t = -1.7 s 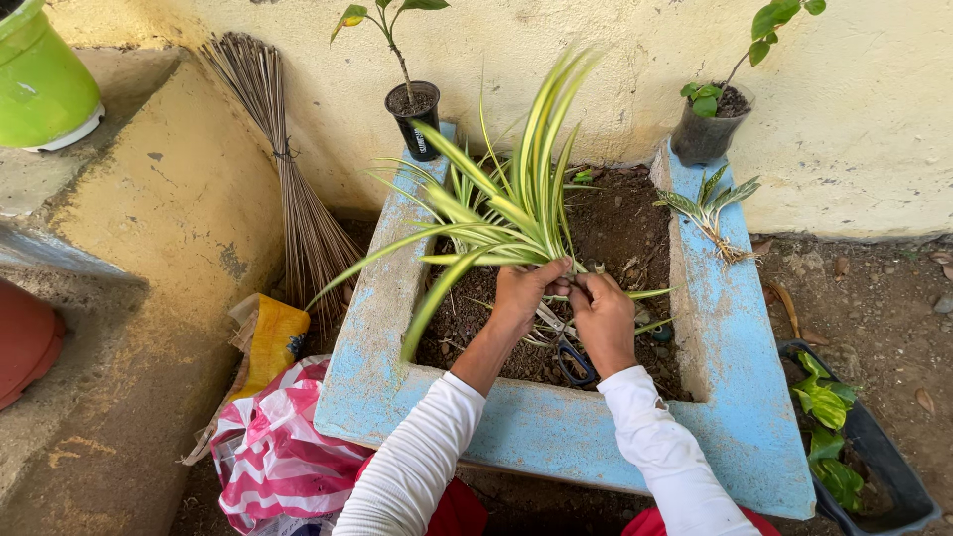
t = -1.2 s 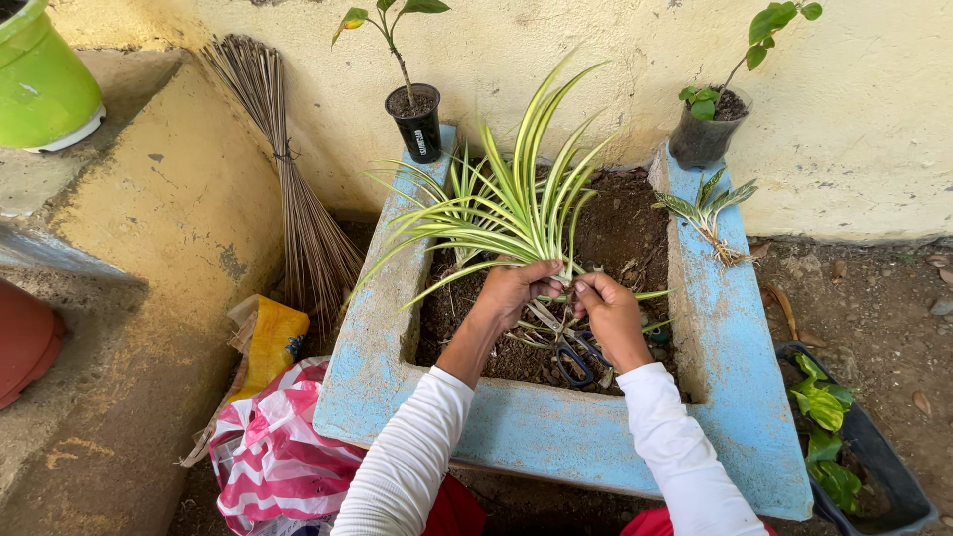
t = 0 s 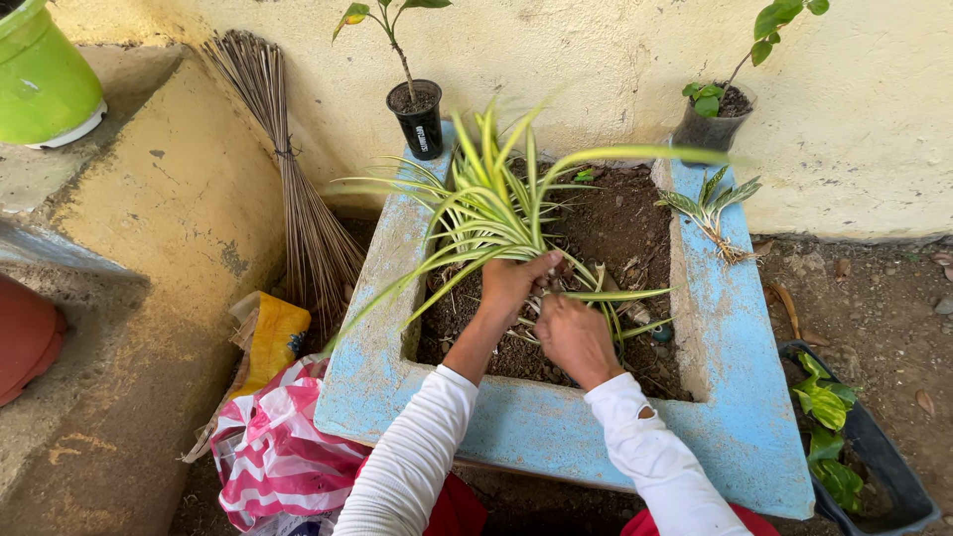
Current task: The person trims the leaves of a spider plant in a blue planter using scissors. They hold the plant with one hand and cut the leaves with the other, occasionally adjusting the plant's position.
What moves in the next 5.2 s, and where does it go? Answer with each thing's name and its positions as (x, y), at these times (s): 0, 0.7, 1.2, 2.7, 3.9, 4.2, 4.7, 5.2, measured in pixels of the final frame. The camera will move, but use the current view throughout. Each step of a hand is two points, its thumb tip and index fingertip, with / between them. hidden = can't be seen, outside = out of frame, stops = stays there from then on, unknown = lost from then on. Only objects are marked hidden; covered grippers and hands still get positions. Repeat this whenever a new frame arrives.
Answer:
large variegated spider plant: (506, 220) (498, 225) (543, 225) (540, 238) (511, 229) (526, 229) (517, 226) (515, 222)
left hand: (557, 256)/(548, 260) (535, 265)/(535, 255) (564, 276)/(558, 267) (552, 285)/(558, 281) (543, 261)/(547, 248) (546, 266)/(548, 244) (535, 263)/(541, 229) (538, 259)/(540, 226)
right hand: (549, 319)/(553, 319) (599, 306)/(593, 302) (564, 292)/(572, 287) (569, 299)/(559, 293) (558, 285)/(557, 284) (562, 287)/(558, 289) (568, 284)/(570, 287) (548, 292)/(560, 291)

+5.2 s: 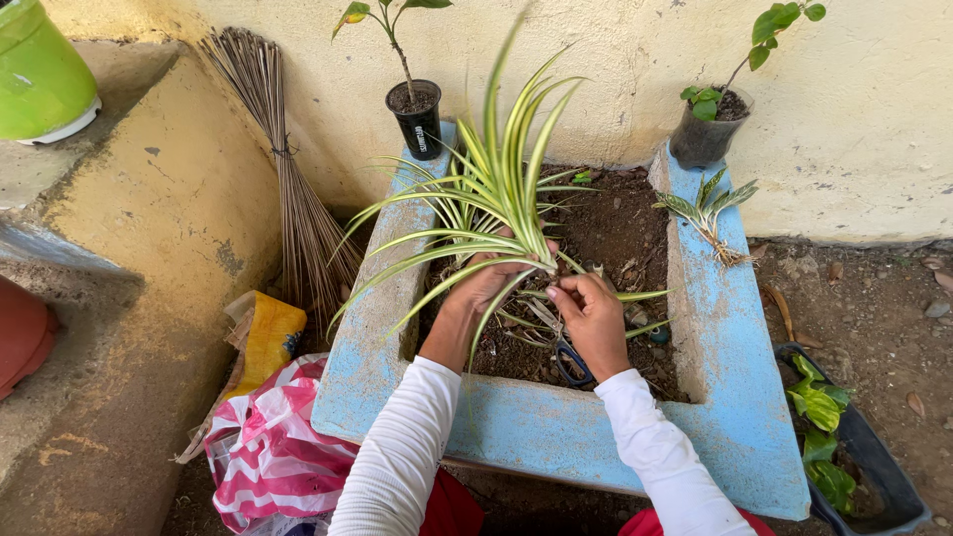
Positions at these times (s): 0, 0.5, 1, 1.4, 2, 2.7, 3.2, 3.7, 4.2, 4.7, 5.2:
large variegated spider plant: (515, 223) (526, 222) (520, 227) (544, 231) (524, 225) (534, 221) (452, 184) (465, 216) (470, 217) (471, 191) (425, 208)
left hand: (537, 261)/(540, 227) (543, 259)/(545, 233) (541, 262)/(537, 237) (553, 273)/(551, 248) (539, 261)/(537, 234) (556, 262)/(536, 230) (464, 238)/(441, 219) (482, 267)/(455, 270) (450, 278)/(446, 269) (445, 231)/(436, 226) (387, 248)/(374, 241)
right hand: (548, 293)/(559, 293) (561, 295)/(560, 303) (551, 291)/(559, 281) (556, 294)/(566, 299) (547, 297)/(550, 286) (570, 286)/(577, 291) (564, 316)/(567, 306) (588, 336)/(593, 326) (565, 335)/(574, 328) (560, 336)/(569, 330) (587, 327)/(589, 327)

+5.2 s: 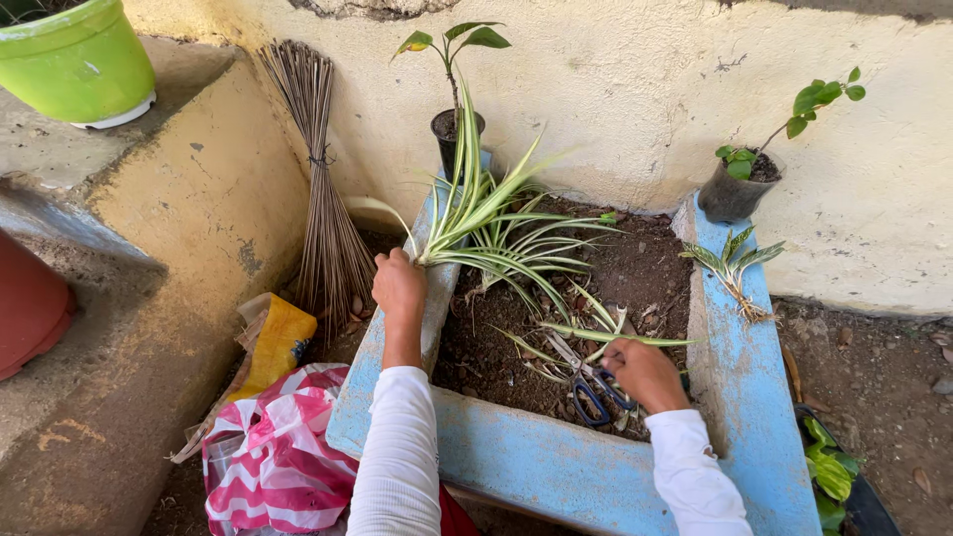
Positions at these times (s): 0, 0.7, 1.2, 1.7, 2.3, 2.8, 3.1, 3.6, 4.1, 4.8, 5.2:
blue-handled scissors: (587, 378) (592, 382) (679, 382) (706, 344) (732, 344) (723, 355) (659, 387) (685, 395) stops
bunch of loose striped leaves: (593, 335) (593, 335) (616, 343) (647, 340) (650, 353) (616, 323) (594, 316) (605, 318) (611, 320) (626, 320) (643, 304)
left hand: (415, 265)/(403, 258) (533, 333)/(538, 334) (561, 362)/(551, 338) (654, 392)/(614, 322) (606, 360)/(611, 354) (563, 327)/(564, 326) (550, 324)/(551, 319) (572, 322)/(578, 317) (582, 337)/(601, 300) (604, 332)/(593, 315) (576, 335)/(565, 289)
right hand: (606, 362)/(607, 363) (596, 393)/(594, 354) (671, 387)/(663, 367) (673, 347)/(675, 337) (675, 346)/(681, 336) (671, 357)/(684, 344) (624, 398)/(630, 377) (590, 351)/(626, 311) (603, 333)/(595, 320) (608, 310)/(601, 300) (684, 291)/(685, 285)

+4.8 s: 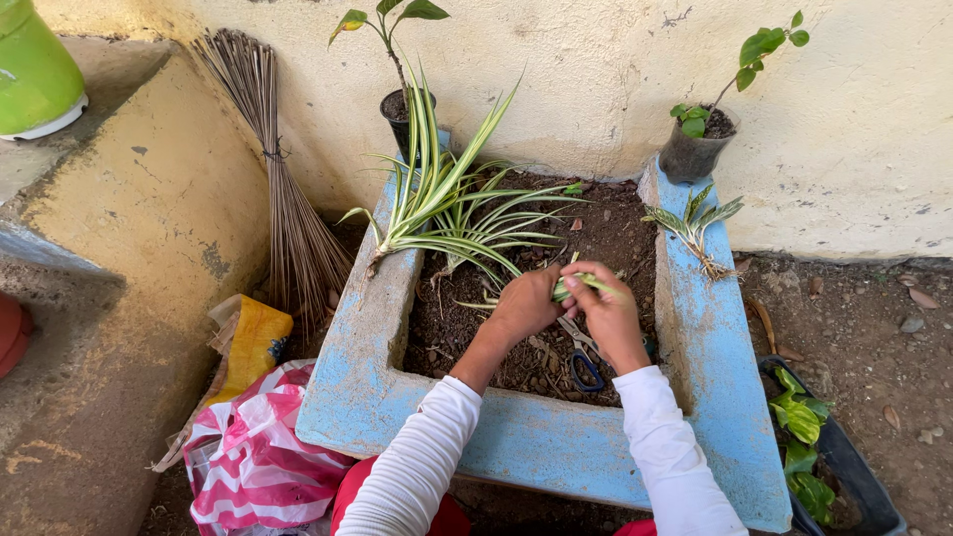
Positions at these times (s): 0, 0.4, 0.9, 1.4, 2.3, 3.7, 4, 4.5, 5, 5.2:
blue-handled scissors: (581, 351) (581, 351) (581, 351) (581, 351) (581, 351) (581, 351) (581, 351) (567, 344) (590, 317) (591, 298)
bunch of loose striped leaves: (569, 287) (587, 271) (575, 280) (582, 279) (528, 288) (516, 267) (535, 275) (528, 262) (516, 265) (526, 268)
left hand: (568, 303)/(557, 287) (542, 308)/(529, 264) (580, 307)/(579, 280) (580, 291)/(581, 297) (548, 268)/(551, 277) (517, 267)/(508, 279) (543, 278)/(544, 284) (534, 270)/(527, 274) (519, 272)/(507, 271) (528, 277)/(523, 274)
right hand: (568, 281)/(561, 271) (641, 256)/(642, 249) (581, 274)/(580, 263) (576, 281)/(572, 267) (561, 306)/(541, 273) (536, 309)/(534, 293) (531, 321)/(530, 304) (591, 373)/(592, 333) (601, 337)/(605, 315) (599, 326)/(611, 298)

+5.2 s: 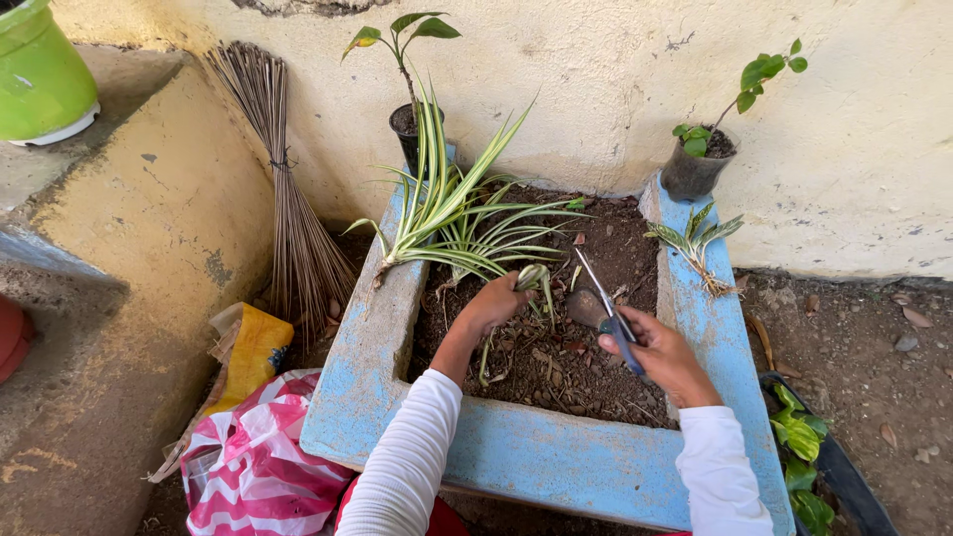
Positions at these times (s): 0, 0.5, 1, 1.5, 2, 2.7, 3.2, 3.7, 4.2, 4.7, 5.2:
blue-handled scissors: (614, 317) (579, 326) (576, 328) (577, 335) (585, 339) (576, 333) (576, 339) (580, 347) (586, 337) stops
bunch of loose striped leaves: (530, 283) (522, 308) (521, 312) (525, 318) (520, 320) (502, 333) (502, 344) (503, 343) (509, 335) (501, 326) (492, 344)
left hand: (532, 293)/(526, 289) (546, 308)/(545, 311) (544, 314)/(536, 317) (542, 330)/(537, 330) (530, 332)/(530, 332) (539, 317)/(533, 315) (539, 328)/(534, 331) (518, 337)/(519, 345) (522, 327)/(523, 323) (525, 319)/(526, 319) (536, 319)/(536, 316)
right hand: (603, 343)/(614, 315) (564, 348)/(573, 320) (560, 341)/(568, 327) (551, 347)/(558, 346) (551, 349)/(556, 351) (543, 340)/(549, 338) (541, 352)/(549, 356) (536, 354)/(549, 363) (538, 341)/(553, 351) (544, 340)/(556, 342) (537, 353)/(553, 328)

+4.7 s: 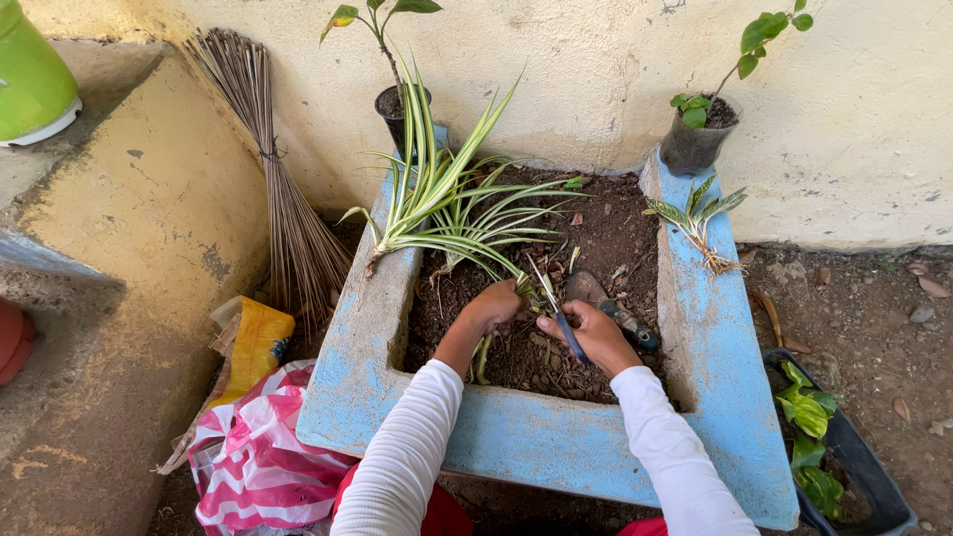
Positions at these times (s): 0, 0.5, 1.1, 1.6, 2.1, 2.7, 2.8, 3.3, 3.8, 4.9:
bunch of loose striped leaves: (500, 310) (490, 328) (495, 322) (492, 325) (495, 325) (488, 327) (489, 328) (488, 333) (494, 325) (496, 301)

